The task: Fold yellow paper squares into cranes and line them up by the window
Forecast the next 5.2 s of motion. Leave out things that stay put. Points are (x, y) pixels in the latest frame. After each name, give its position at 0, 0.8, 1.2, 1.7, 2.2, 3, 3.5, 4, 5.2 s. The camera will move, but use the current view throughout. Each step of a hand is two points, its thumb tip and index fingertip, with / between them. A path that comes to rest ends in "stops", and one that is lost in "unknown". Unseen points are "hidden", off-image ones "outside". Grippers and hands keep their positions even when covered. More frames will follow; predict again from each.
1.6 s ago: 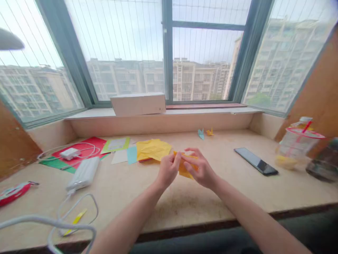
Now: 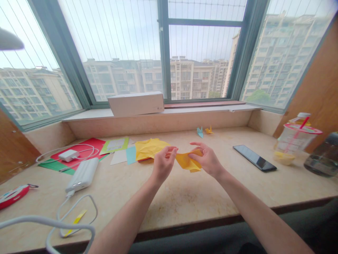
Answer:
folded yellow origami paper: (189, 160) (185, 148) (191, 149) (189, 154) (195, 150) (195, 146) stops
left hand: (177, 149)/(178, 150) (179, 150)/(180, 153) (189, 158)/(187, 155) (194, 168)/(194, 160) (194, 164)/(190, 155) (183, 156)/(186, 153) (181, 152)/(181, 145) (182, 152)/(182, 149) (183, 151)/(183, 159)
right hand: (189, 155)/(189, 145) (198, 144)/(198, 136) (193, 149)/(196, 135) (190, 151)/(193, 141) (197, 145)/(204, 141) (201, 143)/(208, 142) stops

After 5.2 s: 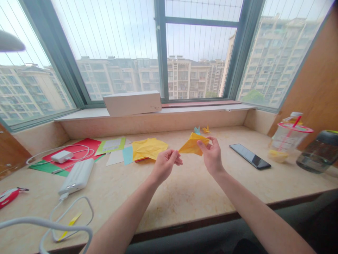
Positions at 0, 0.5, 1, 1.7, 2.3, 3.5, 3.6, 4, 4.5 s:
folded yellow origami paper: (193, 145) (186, 155) (180, 150) (182, 156) (184, 155) (185, 153) (183, 152) (176, 148) (182, 147)
left hand: (180, 150)/(180, 159) (189, 161)/(190, 164) (184, 153)/(185, 157) (183, 153)/(186, 157) (190, 161)/(188, 160) (176, 148)/(189, 159) (175, 148)/(187, 156) (175, 148)/(176, 147) (181, 152)/(181, 144)
right hand: (200, 141)/(206, 139) (189, 151)/(193, 142) (185, 156)/(186, 142) (184, 156)/(182, 156) (185, 154)/(183, 156) (192, 155)/(188, 153) (183, 165)/(179, 161) (185, 161)/(177, 156) (187, 156)/(185, 155)

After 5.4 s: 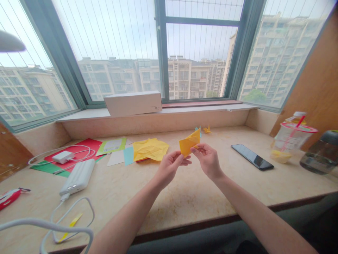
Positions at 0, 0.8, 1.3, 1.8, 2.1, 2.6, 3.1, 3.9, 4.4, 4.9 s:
folded yellow origami paper: (190, 143) (190, 145) (186, 147) (187, 155) (186, 155) (185, 159) (186, 156) (189, 155) (182, 143) (186, 147)
left hand: (186, 155)/(189, 154) (189, 157)/(190, 157) (188, 156)/(190, 160) (188, 162)/(186, 167) (182, 153)/(182, 160) (182, 151)/(181, 160) (179, 150)/(179, 159) (182, 159)/(183, 159) (180, 151)/(183, 156) (189, 158)/(190, 161)
right hand: (192, 149)/(194, 148) (193, 148)/(199, 144) (193, 146)/(197, 144) (185, 158)/(184, 151) (188, 155)/(187, 152) (190, 158)/(181, 154) (185, 163)/(179, 157) (193, 152)/(188, 148) (191, 149)/(196, 139) (188, 152)/(190, 144)

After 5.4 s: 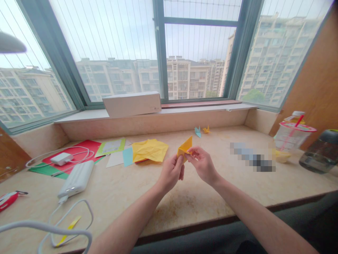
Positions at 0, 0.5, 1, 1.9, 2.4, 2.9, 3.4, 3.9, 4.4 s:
folded yellow origami paper: (185, 149) (184, 149) (185, 149) (184, 153) (182, 153) (178, 158) (178, 155) stops
left hand: (184, 156)/(184, 165) (180, 153)/(182, 162) (185, 156)/(185, 158) (182, 153)/(183, 158) (188, 158)/(185, 153) (180, 152)/(181, 155) (182, 158)/(183, 154) (178, 157)/(172, 142) (176, 155)/(173, 148)
right hand: (186, 155)/(187, 153) (186, 158)/(180, 154) (187, 155)/(190, 143) (187, 152)/(187, 154) (188, 149)/(187, 149) (181, 161)/(183, 156) (181, 164)/(181, 155) (191, 156)/(186, 154) (185, 162)/(179, 162)

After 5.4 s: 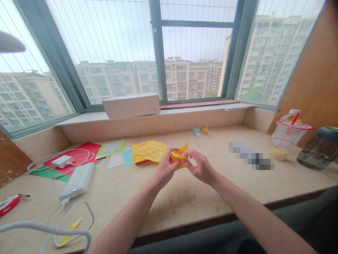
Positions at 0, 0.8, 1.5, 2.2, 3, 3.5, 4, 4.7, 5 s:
folded yellow origami paper: (180, 156) (188, 157) (183, 157) (188, 162) (184, 158) (180, 156) (180, 157) (178, 155) (182, 156)
left hand: (184, 160)/(180, 152) (187, 161)/(188, 153) (186, 159)/(184, 153) (185, 158)/(184, 155) (182, 155)/(178, 150) (181, 154)/(178, 152) (181, 155)/(178, 155) (173, 149)/(174, 151) (177, 152)/(177, 154)
right hand: (184, 161)/(181, 159) (188, 153)/(189, 149) (187, 152)/(184, 152) (189, 150)/(187, 154) (183, 157)/(185, 155) (185, 153)/(186, 153) (186, 156)/(183, 153) (184, 161)/(178, 160) (185, 155)/(180, 150)

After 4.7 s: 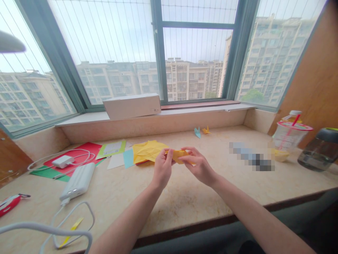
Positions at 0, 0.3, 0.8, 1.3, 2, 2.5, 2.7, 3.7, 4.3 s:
folded yellow origami paper: (179, 156) (183, 157) (185, 157) (186, 158) (181, 152) (180, 149) (182, 152) (179, 159) (180, 159)
left hand: (174, 149)/(174, 152) (178, 152)/(178, 154) (180, 154)/(179, 158) (179, 152)/(178, 157) (179, 152)/(182, 153) (182, 154)/(185, 151) (181, 153)/(185, 152) (185, 158)/(185, 156) (179, 154)/(184, 156)
right hand: (184, 161)/(179, 160) (186, 156)/(181, 150) (188, 152)/(186, 156) (188, 152)/(186, 156) (182, 163)/(181, 155) (187, 156)/(183, 153) (188, 155)/(185, 152) (188, 156)/(184, 154) (187, 159)/(180, 156)

